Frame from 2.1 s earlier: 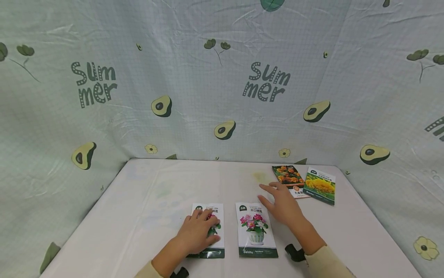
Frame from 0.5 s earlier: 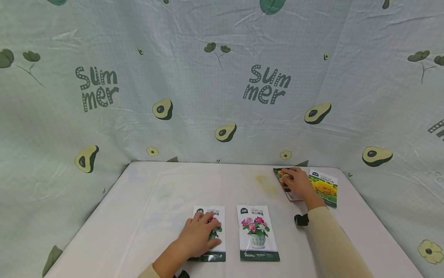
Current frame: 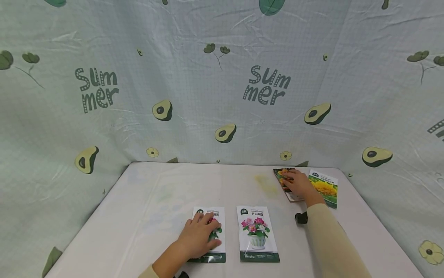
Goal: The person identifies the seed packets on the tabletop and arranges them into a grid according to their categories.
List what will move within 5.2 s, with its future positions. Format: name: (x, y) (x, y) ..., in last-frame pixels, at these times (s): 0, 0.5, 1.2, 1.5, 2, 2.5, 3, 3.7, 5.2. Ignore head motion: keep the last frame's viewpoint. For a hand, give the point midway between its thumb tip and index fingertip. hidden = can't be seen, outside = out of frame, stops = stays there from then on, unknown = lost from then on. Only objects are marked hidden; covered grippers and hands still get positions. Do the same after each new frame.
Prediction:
orange marigold seed packet: (292, 185) (292, 184) (290, 184) (290, 184) (289, 184) (287, 184) (285, 185) (282, 185) (272, 182)
right hand: (280, 178) (278, 181) (279, 181) (277, 180) (277, 180) (276, 181) (274, 181) (270, 180) (260, 179)

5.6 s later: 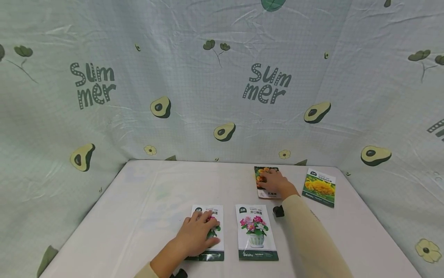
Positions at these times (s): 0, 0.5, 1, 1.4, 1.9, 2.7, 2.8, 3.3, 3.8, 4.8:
orange marigold seed packet: (268, 182) (266, 182) (263, 181) (261, 182) (258, 182) (255, 182) (254, 182) (252, 182) (249, 183) (244, 183)

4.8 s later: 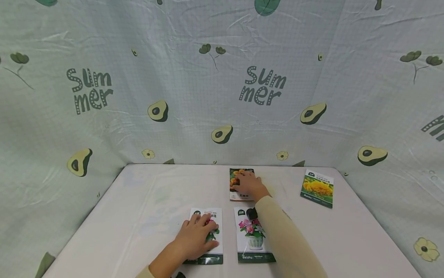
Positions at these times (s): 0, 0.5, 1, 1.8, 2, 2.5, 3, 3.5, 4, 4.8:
orange marigold seed packet: (242, 185) (240, 185) (237, 185) (232, 185) (231, 186) (226, 185) (222, 185) (218, 185) (215, 185) (211, 185)
right hand: (232, 181) (229, 181) (226, 182) (221, 182) (219, 183) (214, 183) (210, 183) (206, 183) (204, 183) (199, 183)

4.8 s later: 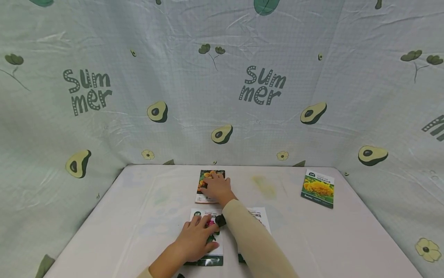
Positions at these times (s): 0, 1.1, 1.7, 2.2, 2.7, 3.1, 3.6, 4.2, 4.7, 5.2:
right hand: (199, 184) (198, 185) (200, 182) (211, 176) (230, 175) (249, 179) (274, 182) (300, 184) (308, 185) (308, 186)

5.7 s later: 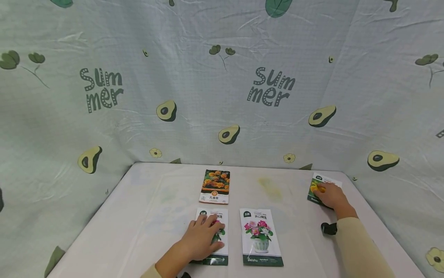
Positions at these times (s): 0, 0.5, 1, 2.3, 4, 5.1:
yellow flower seed packet: (325, 192) (325, 192) (323, 193) (316, 192) (306, 191) (302, 190)
right hand: (314, 189) (313, 188) (312, 187) (303, 187) (293, 188) (290, 188)

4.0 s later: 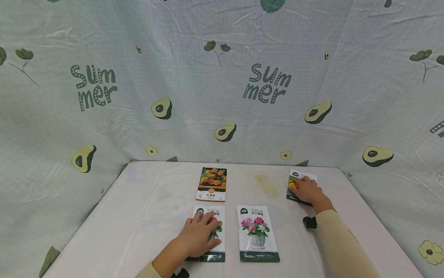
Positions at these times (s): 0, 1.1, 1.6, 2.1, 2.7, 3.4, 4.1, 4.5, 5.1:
yellow flower seed packet: (302, 188) (299, 187) (298, 187) (295, 187) (291, 186) (287, 186) (282, 186) (280, 185) (276, 185)
right hand: (290, 185) (286, 185) (285, 184) (282, 185) (278, 184) (274, 184) (268, 183) (266, 183) (263, 183)

